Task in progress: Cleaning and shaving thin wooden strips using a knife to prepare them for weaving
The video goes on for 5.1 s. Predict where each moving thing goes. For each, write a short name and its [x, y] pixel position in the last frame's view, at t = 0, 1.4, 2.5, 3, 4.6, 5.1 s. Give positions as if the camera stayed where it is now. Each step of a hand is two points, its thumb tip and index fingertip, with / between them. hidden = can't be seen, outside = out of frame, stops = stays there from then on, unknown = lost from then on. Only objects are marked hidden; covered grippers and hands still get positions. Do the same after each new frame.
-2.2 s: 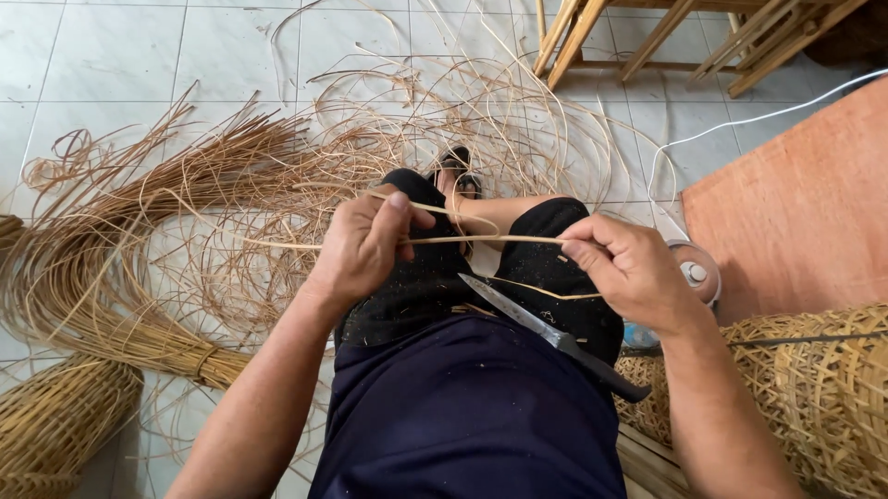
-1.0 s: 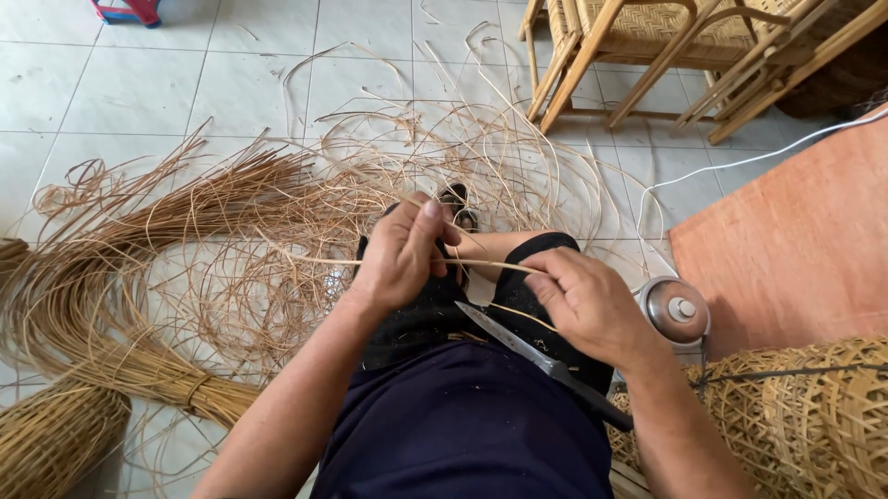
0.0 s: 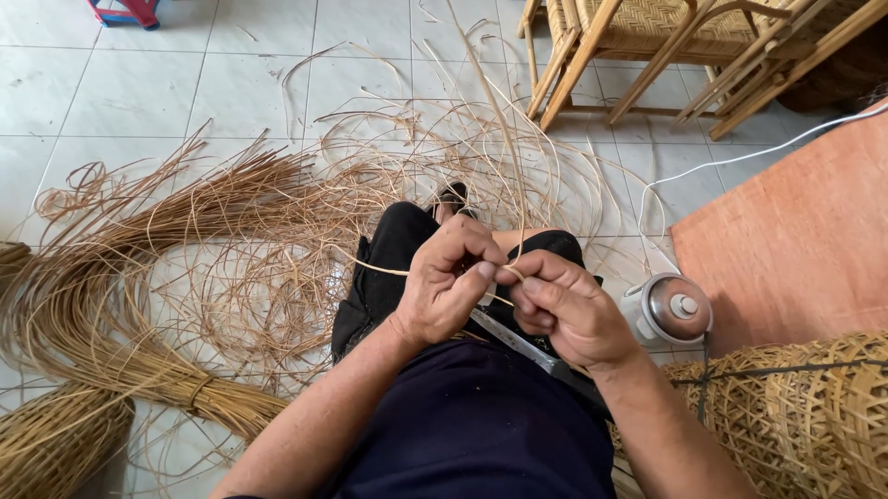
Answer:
long thin rattan strip: [505, 269] [491, 274] [499, 247] [494, 267] [495, 256] [120, 253]
left hand: [491, 260]/[499, 264] [479, 250]/[469, 270] [511, 255]/[491, 270] [467, 219]/[477, 236] [442, 226]/[433, 192] [274, 202]/[277, 190]
right hand: [529, 285]/[503, 276] [519, 288]/[496, 280] [506, 270]/[517, 290] [515, 267]/[505, 281] [547, 274]/[541, 269] [681, 130]/[670, 124]

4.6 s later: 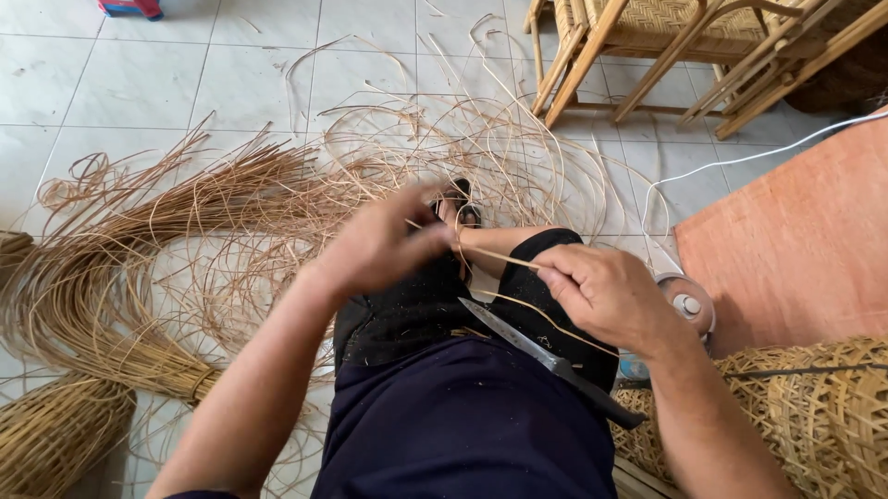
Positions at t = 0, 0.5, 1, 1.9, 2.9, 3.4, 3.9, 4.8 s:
knife with black handle: [549, 360] [549, 360] [549, 360] [550, 321] [558, 298] [606, 270] [647, 263] [523, 310]
long thin rattan strip: [497, 256] [121, 246] [141, 333] [475, 255] [513, 291] [536, 305] [517, 301] [499, 276]
left hand: [444, 226]/[435, 191] [276, 198]/[279, 186] [275, 233]/[270, 248] [462, 266]/[472, 261] [499, 300]/[503, 298] [522, 313]/[524, 312] [485, 316]/[482, 315] [488, 291]/[496, 287]
right hand: [548, 276]/[542, 270] [686, 133]/[674, 127] [724, 37]/outside [571, 369]/[557, 345] [571, 325]/[548, 291] [558, 300]/[549, 292] [599, 285]/[585, 269] [545, 340]/[517, 329]

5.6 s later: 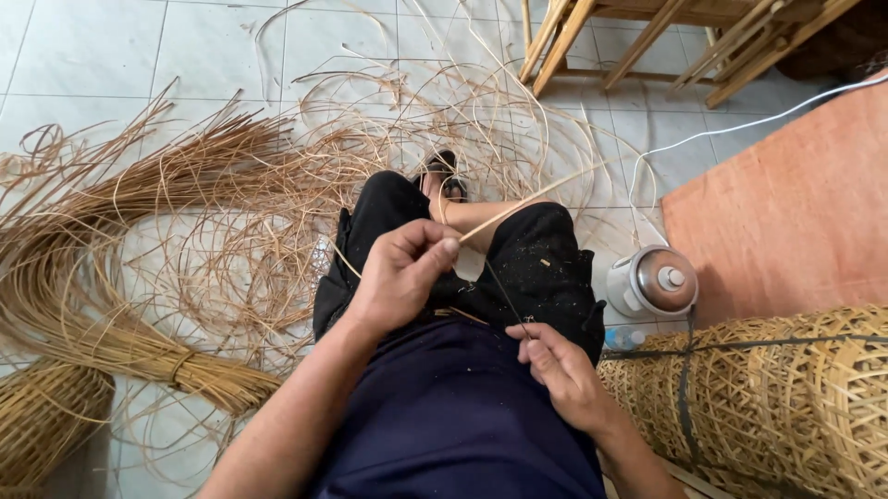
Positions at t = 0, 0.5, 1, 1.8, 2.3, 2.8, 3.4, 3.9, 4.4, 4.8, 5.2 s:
knife with black handle: [522, 324] [547, 351] stops
long thin rattan strip: [466, 237] [493, 274] [517, 296] [507, 279] [502, 287] [473, 275] [508, 278] [519, 255] [508, 270] [505, 254] [533, 264]
left hand: [453, 249]/[461, 250] [475, 280]/[484, 276] [503, 306]/[512, 304] [493, 293]/[500, 287] [492, 298]/[501, 291] [449, 292]/[455, 295] [500, 277]/[493, 265] [517, 273]/[516, 241] [497, 257]/[497, 255] [476, 217]/[488, 237] [534, 275]/[522, 254]
right hand: [532, 348]/[510, 336] [551, 330]/[553, 298] [539, 283]/[529, 304] [508, 281]/[503, 254] [514, 274]/[500, 268] [677, 181]/[645, 210] [527, 276]/[508, 290] [538, 267]/[514, 271] [526, 277]/[500, 278] [550, 273]/[518, 266] [549, 265]/[525, 287]

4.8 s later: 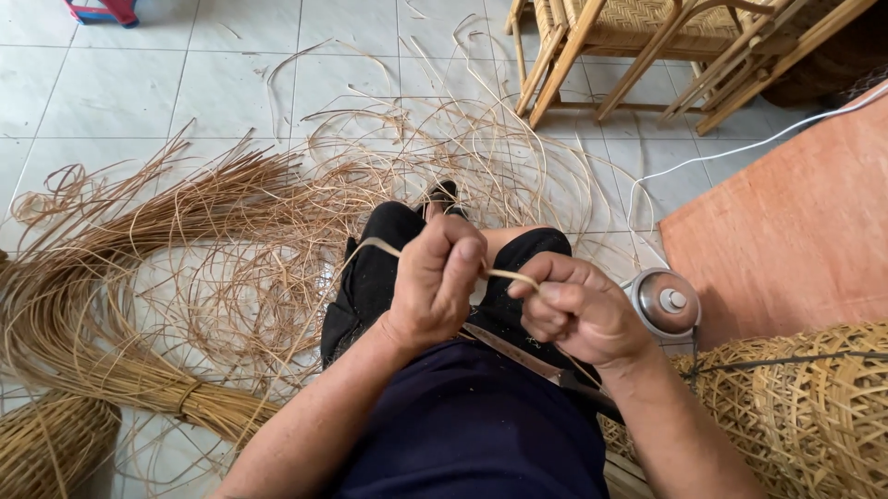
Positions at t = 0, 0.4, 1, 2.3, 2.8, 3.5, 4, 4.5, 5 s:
long thin rattan strip: [502, 274] [529, 283] [492, 286] [526, 290] [509, 288] [544, 275] [543, 266] [533, 273] [516, 287]
left hand: [472, 241]/[485, 259] [529, 294]/[518, 275] [482, 240]/[494, 258] [524, 268]/[514, 304] [468, 244]/[482, 281] [516, 267]/[516, 264] [508, 274]/[510, 274] [525, 255]/[528, 264] [465, 247]/[463, 262]
right hand: [547, 292]/[516, 286] [546, 284]/[523, 306] [517, 298]/[496, 309] [531, 296]/[528, 297] [552, 288]/[542, 292] [586, 279]/[587, 278] [589, 260]/[596, 266] [540, 279]/[547, 284] [577, 286]/[578, 292]

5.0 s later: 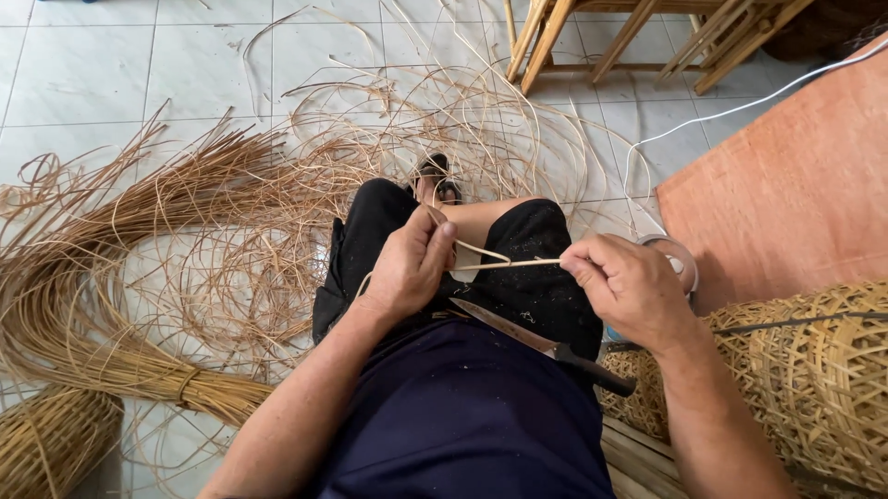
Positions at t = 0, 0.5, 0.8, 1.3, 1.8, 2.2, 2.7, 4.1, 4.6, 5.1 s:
long thin rattan strip: [506, 263] [498, 264] [490, 281] [508, 250] [529, 278] [500, 264] [469, 232] [530, 270] [517, 275] [519, 296]
left hand: [451, 225]/[451, 241] [462, 250]/[452, 247] [448, 283]/[436, 281] [438, 270]/[436, 275] [443, 301]/[449, 309] [384, 287]/[408, 282] [392, 181]/[411, 167] [534, 262]/[530, 274] [513, 253]/[513, 270] [501, 281]/[492, 292]
right hand: [568, 259]/[569, 266] [543, 275]/[539, 283] [541, 277]/[536, 299] [601, 257]/[583, 267] [646, 258]/[625, 268] [640, 262]/[623, 272] [578, 268]/[559, 277] [549, 286]/[527, 284] [547, 285]/[527, 287] [564, 300]/[541, 305]

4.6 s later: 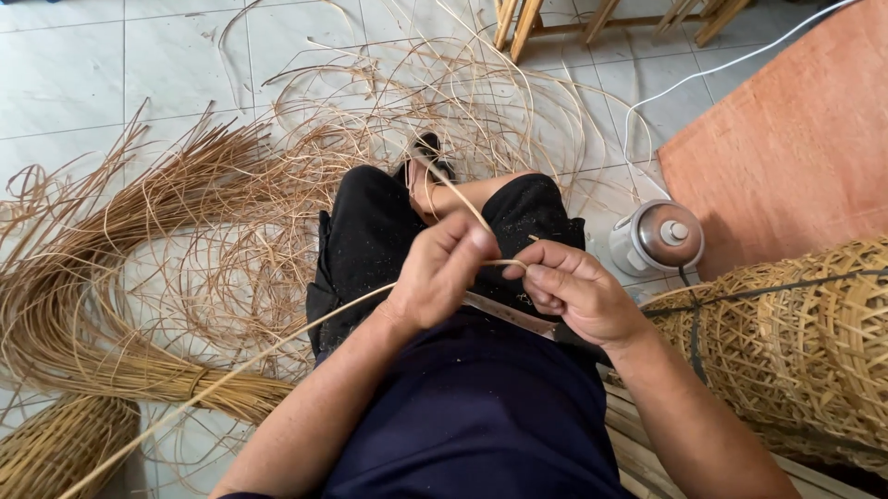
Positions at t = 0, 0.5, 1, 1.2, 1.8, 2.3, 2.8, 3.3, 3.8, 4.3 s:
knife with black handle: [541, 327] [541, 327] [541, 327] [541, 327] [541, 327] [541, 327] [541, 327] [554, 328] [482, 294] [474, 281]
long thin rattan strip: [502, 262] [505, 283] [508, 319] [507, 325] [484, 308] [497, 305] [447, 247] [447, 241] [455, 247] [475, 261]
left hand: [495, 241]/[497, 258] [485, 270]/[477, 281] [495, 345]/[479, 339] [484, 351]/[482, 344] [453, 319]/[461, 296] [453, 316]/[461, 295] [429, 262]/[436, 257] [434, 255]/[444, 243] [442, 260]/[445, 261] [453, 277]/[454, 280]
right hand: [534, 269]/[514, 273] [551, 284]/[529, 291] [565, 323]/[546, 314] [571, 321]/[553, 317] [531, 363]/[514, 302] [545, 299]/[534, 292] [545, 329]/[540, 297] [563, 343]/[548, 321] [492, 304]/[480, 286] [484, 303]/[482, 274]

